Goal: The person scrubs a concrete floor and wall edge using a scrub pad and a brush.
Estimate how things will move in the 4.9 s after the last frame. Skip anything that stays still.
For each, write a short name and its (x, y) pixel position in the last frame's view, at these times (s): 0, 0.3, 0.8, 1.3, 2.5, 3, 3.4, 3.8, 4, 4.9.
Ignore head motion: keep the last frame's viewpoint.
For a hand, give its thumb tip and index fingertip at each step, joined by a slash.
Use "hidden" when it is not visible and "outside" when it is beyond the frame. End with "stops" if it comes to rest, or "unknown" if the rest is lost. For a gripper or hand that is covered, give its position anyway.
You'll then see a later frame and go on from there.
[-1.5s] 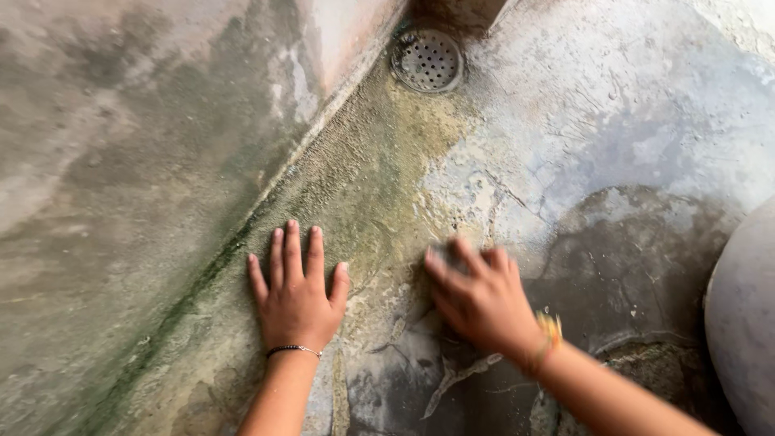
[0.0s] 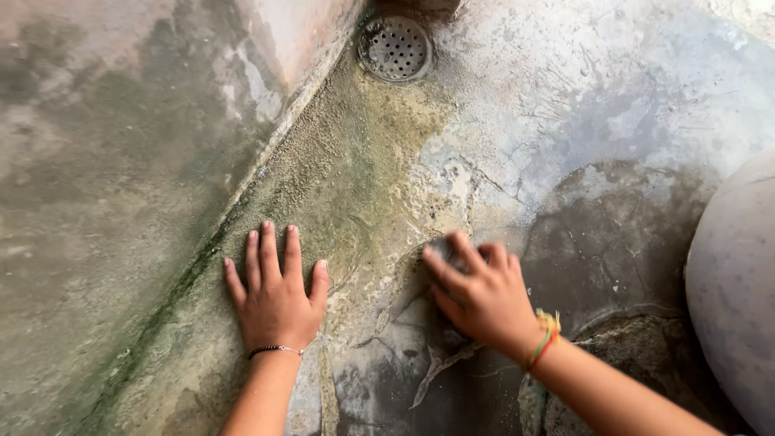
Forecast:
dark oval scrub brush: (452, 266) (494, 168) (490, 178) (477, 174) (444, 239) (447, 242) (452, 221) (457, 206) (458, 198) (456, 182)
left hand: (319, 266)/(290, 229) (342, 267)/(307, 229) (392, 263)/(364, 219) (393, 265)/(363, 223) (394, 261)/(367, 217) stops
right hand: (435, 294)/(423, 256) (475, 180)/(476, 149) (474, 199)/(474, 164) (461, 193)/(457, 157) (434, 263)/(418, 226) (442, 269)/(423, 232) (437, 250)/(424, 210) (442, 226)/(428, 186) (441, 226)/(430, 189) (441, 208)/(434, 171)

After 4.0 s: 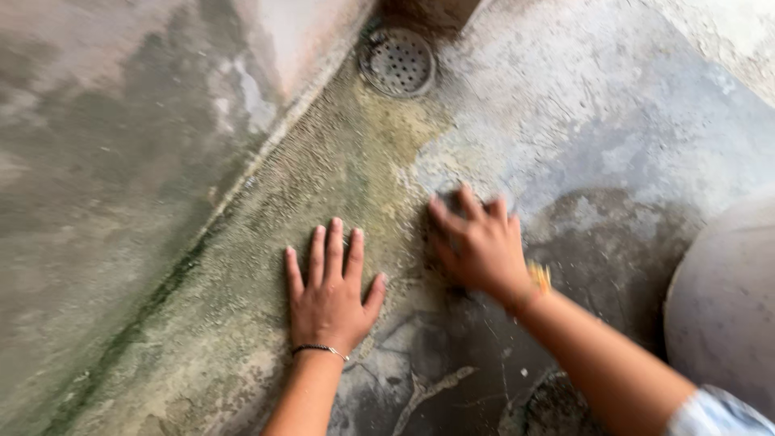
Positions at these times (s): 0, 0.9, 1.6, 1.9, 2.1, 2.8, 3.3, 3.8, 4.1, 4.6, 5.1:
dark oval scrub brush: (454, 218) (453, 200) (461, 220) (438, 237) (475, 192) (467, 182) (474, 152) (468, 171) (450, 274) (451, 250) (452, 231)
right hand: (435, 245)/(427, 205) (436, 226)/(432, 188) (443, 247)/(434, 210) (421, 264)/(409, 222) (469, 199)/(458, 172) (455, 193)/(450, 163) (456, 164)/(460, 133) (449, 203)/(444, 165) (432, 300)/(416, 263) (433, 271)/(421, 232) (432, 259)/(426, 220)

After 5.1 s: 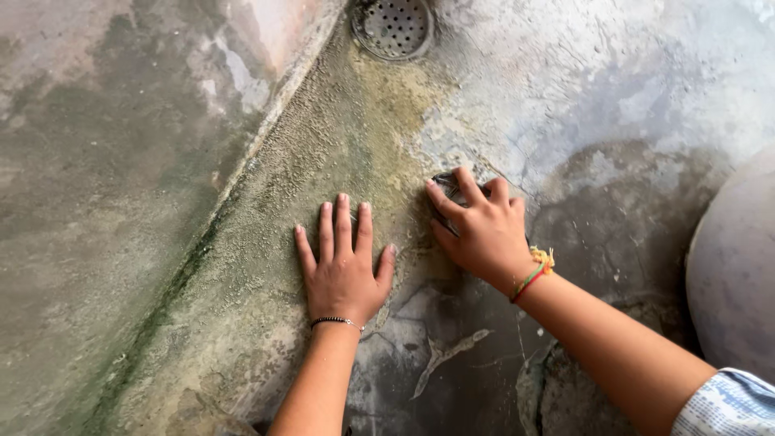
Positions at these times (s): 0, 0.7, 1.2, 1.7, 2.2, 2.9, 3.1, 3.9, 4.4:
dark oval scrub brush: (454, 199) (449, 219) (448, 243) (404, 215) (411, 182) (446, 189) (497, 67) (359, 148) (240, 308)
left hand: (388, 246)/(361, 202) (390, 246)/(363, 201) (381, 247)/(363, 204) (368, 254)/(350, 202) (368, 261)/(351, 210) (373, 261)/(355, 212) (373, 259)/(355, 211) (356, 266)/(348, 224) outside/(120, 417)
right hand: (435, 229)/(426, 189) (435, 237)/(422, 204) (434, 255)/(422, 211) (399, 235)/(379, 199) (402, 199)/(388, 160) (440, 202)/(420, 167) (472, 78)/(475, 42) (337, 161)/(329, 121) (268, 336)/(202, 324)

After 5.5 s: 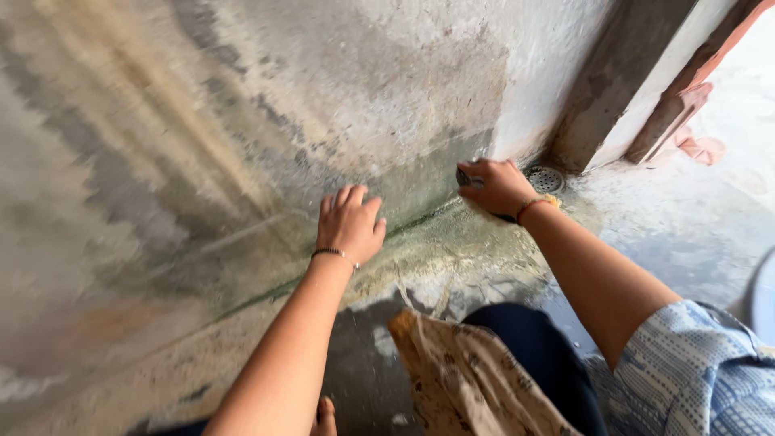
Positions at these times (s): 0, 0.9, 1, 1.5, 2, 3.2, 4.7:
dark oval scrub brush: (483, 194) (509, 213) (502, 219) (427, 226) (439, 218) (452, 202) (452, 202)
left hand: (382, 222)/(378, 205) (375, 267)/(368, 249) (376, 272)/(369, 253) (386, 263)/(376, 241) (396, 244)/(387, 224) (355, 205)/(356, 187) (389, 228)/(388, 214)
right hand: (461, 191)/(459, 164) (478, 208)/(481, 183) (470, 210)/(477, 186) (416, 229)/(407, 201) (426, 207)/(424, 183) outside (470, 199)/(474, 185)

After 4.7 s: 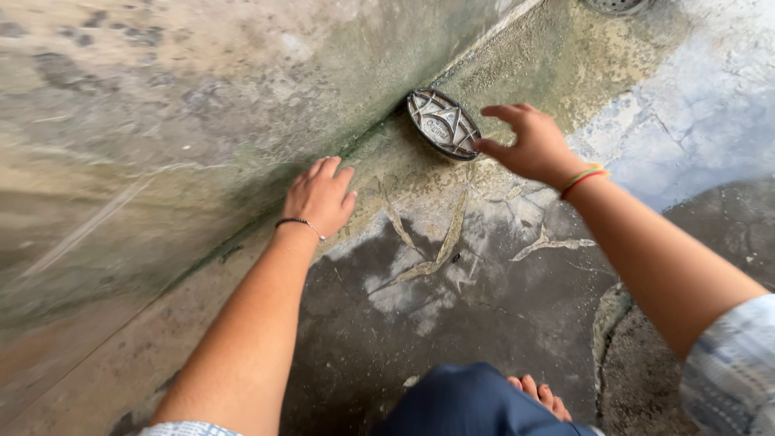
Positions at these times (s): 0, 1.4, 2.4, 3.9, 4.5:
dark oval scrub brush: (443, 124) (429, 132) (428, 133) (435, 143) (432, 167)
left hand: (352, 194)/(348, 170) (380, 214)/(367, 181) (379, 214)/(364, 182) (372, 220)/(353, 189) (372, 223)/(356, 195)
right hand: (474, 149)/(480, 119) (418, 160)/(405, 119) (419, 162)/(405, 121) (434, 181)/(412, 127) (440, 210)/(396, 169)

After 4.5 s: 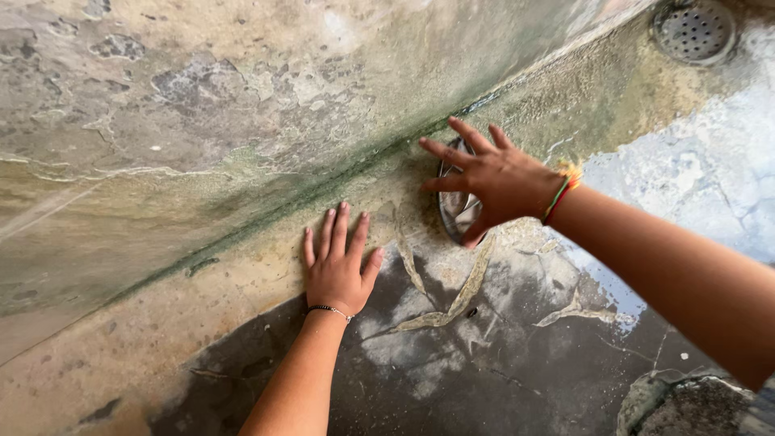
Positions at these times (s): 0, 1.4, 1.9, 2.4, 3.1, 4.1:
dark oval scrub brush: (463, 194) (493, 129) (435, 169) (427, 168) (488, 136) (476, 142)
left hand: (380, 251)/(365, 213) (381, 257)/(367, 218) (382, 261)/(368, 221) (383, 264)/(367, 223) stops
right hand: (470, 252)/(421, 191) (458, 158)/(486, 113) (405, 207)/(418, 160) (391, 198)/(405, 167) (416, 199)/(423, 192) (431, 171)/(491, 128)

